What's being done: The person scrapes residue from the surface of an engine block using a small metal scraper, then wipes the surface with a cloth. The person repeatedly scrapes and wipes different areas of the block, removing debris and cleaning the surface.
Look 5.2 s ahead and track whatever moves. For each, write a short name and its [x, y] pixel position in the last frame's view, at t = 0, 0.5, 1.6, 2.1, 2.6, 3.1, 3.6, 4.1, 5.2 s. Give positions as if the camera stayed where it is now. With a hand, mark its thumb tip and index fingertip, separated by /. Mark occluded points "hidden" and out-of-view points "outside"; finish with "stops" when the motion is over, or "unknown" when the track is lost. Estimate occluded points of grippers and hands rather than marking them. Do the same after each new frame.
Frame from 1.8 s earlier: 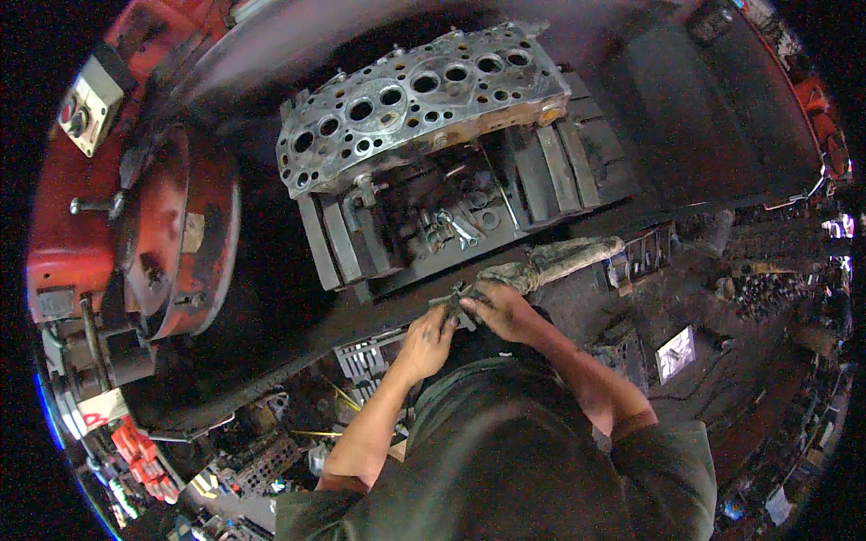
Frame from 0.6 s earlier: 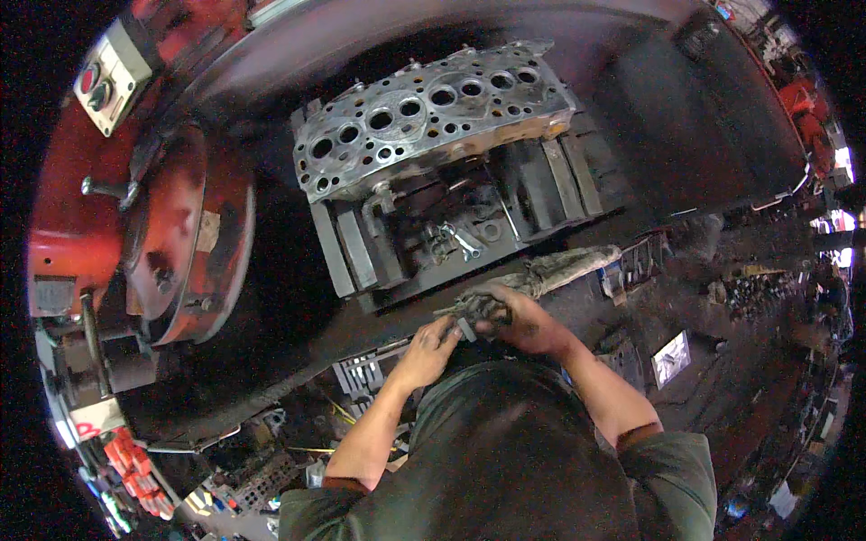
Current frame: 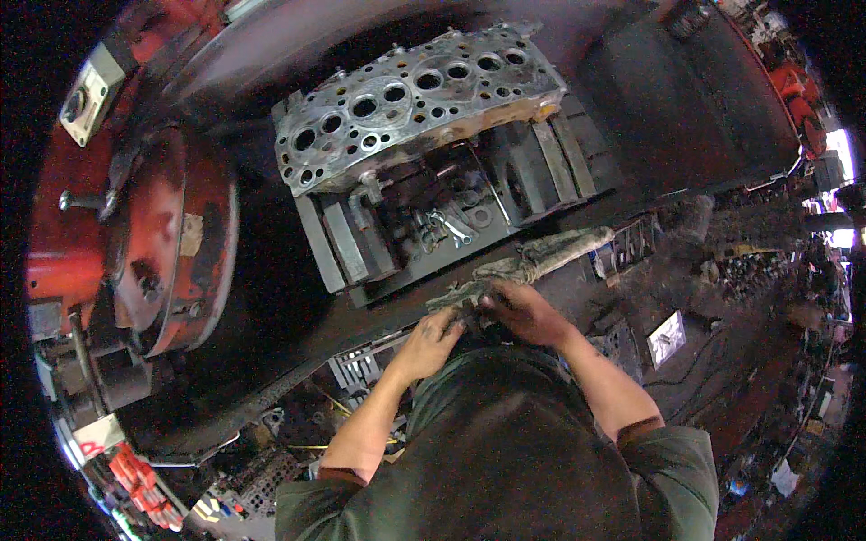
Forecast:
flat metal clamp plate: [471, 318] [461, 314] [554, 220] [576, 204] [551, 193] [506, 88] [520, 72] stops
dark steel bolt: hidden hidden hidden hidden [625, 141] [594, 137] [616, 86] [616, 99] hidden
left hand: [460, 326]/[453, 311] [450, 328]/[441, 308] [528, 238]/[519, 234] [553, 219]/[543, 212] [552, 190]/[545, 188] [505, 85]/[478, 89] [616, 86]/[594, 90] [619, 97]/[601, 92] [455, 83]/[433, 66]
right hand: [487, 315]/[479, 300] [478, 300]/[480, 288] [597, 209]/[579, 191] [614, 191]/[601, 180] [619, 145]/[613, 132] [591, 144]/[583, 133] [631, 101]/[625, 83] [623, 85]/[613, 107] [683, 70]/[689, 73]

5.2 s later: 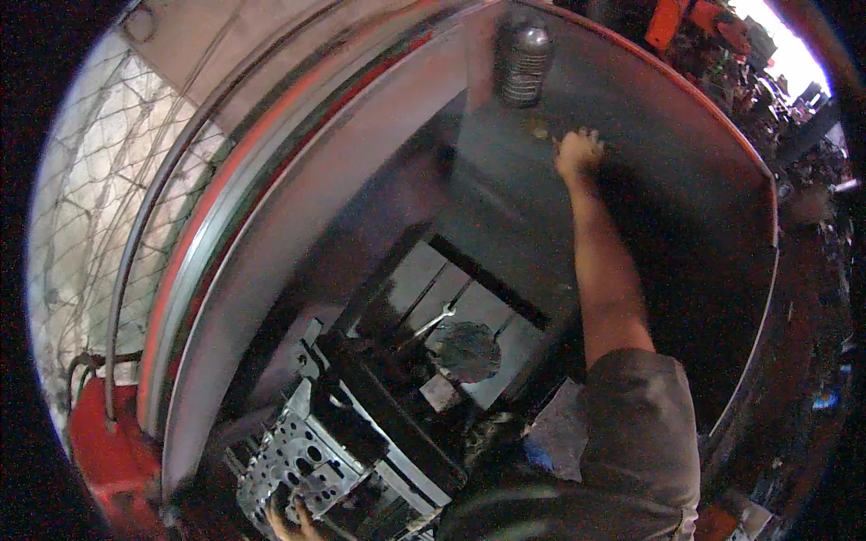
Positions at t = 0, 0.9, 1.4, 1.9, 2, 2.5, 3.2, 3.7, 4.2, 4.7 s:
flat metal clamp plate: [322, 484] [322, 484] [322, 484] [322, 484] [322, 484] [326, 468] [342, 529] outside outside outside
dark steel bolt: hidden [381, 512] outside outside outside [348, 533] [354, 539] outside hidden hidden
left hand: [295, 503]/[275, 497] [393, 519]/[376, 504] outside/[387, 537] outside outside [348, 540]/[352, 528] outside/[355, 535] outside outside outside
right hand: [561, 145]/[572, 138] [390, 518]/[375, 511] outside outside [362, 534]/[354, 524] [349, 472]/[337, 448] outside/[358, 519] outside/[370, 530] outside outside

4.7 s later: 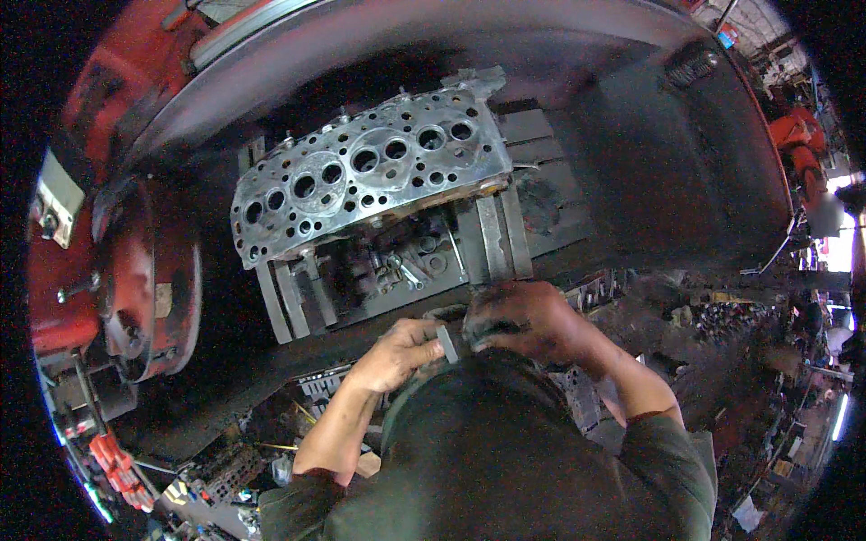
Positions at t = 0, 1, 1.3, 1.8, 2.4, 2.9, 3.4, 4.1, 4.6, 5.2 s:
flat metal clamp plate: [453, 341] [545, 312] [556, 316] [553, 321] [527, 269] [514, 267] [508, 246] [502, 203] [504, 203] hidden
dark steel bolt: hidden [546, 302] [556, 310] [534, 297] [512, 285] [509, 282] [501, 286] [496, 202] hidden hidden
thick metal spacer ring: [429, 245] [429, 245] [429, 245] [429, 245] [429, 245] [429, 245] [429, 245] [429, 245] [440, 259] [449, 269]
left hand: [450, 347]/[457, 349] [538, 324]/[528, 314] [550, 330]/[538, 321] [548, 336]/[540, 329] [522, 295]/[511, 287] [503, 276]/[508, 276] [503, 282]/[494, 286] [492, 192]/[479, 194] [505, 194]/[496, 197] [508, 192]/[504, 201]
right hand: [485, 349]/[467, 320] [562, 309]/[550, 291] [565, 304]/[559, 294] [553, 303]/[553, 305] [529, 284]/[519, 243] [509, 286]/[511, 246] [501, 265]/[506, 229] [485, 218]/[497, 187] [512, 327]/[515, 313] [433, 285]/[446, 258]

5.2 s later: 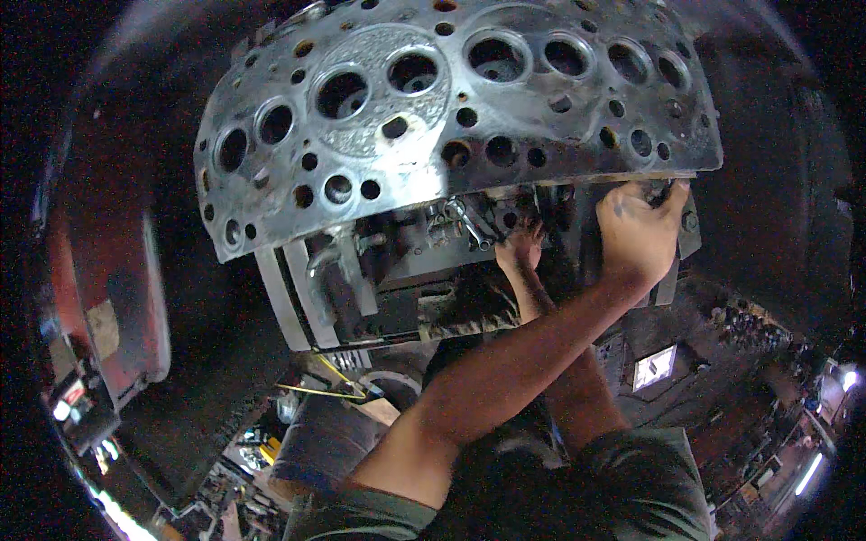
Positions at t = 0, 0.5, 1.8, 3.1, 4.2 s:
thick metal spacer ring: [510, 219] hidden [672, 257] [670, 256] [671, 250]
left hand: [681, 182]/[664, 188] [659, 174]/[634, 167] [658, 170]/[638, 159] [663, 176]/[638, 174] [647, 175]/[628, 181]
right hand: [495, 241]/[516, 210] [472, 320]/[498, 273] [628, 257]/[671, 211] [637, 248]/[678, 213] [659, 223]/[676, 202]

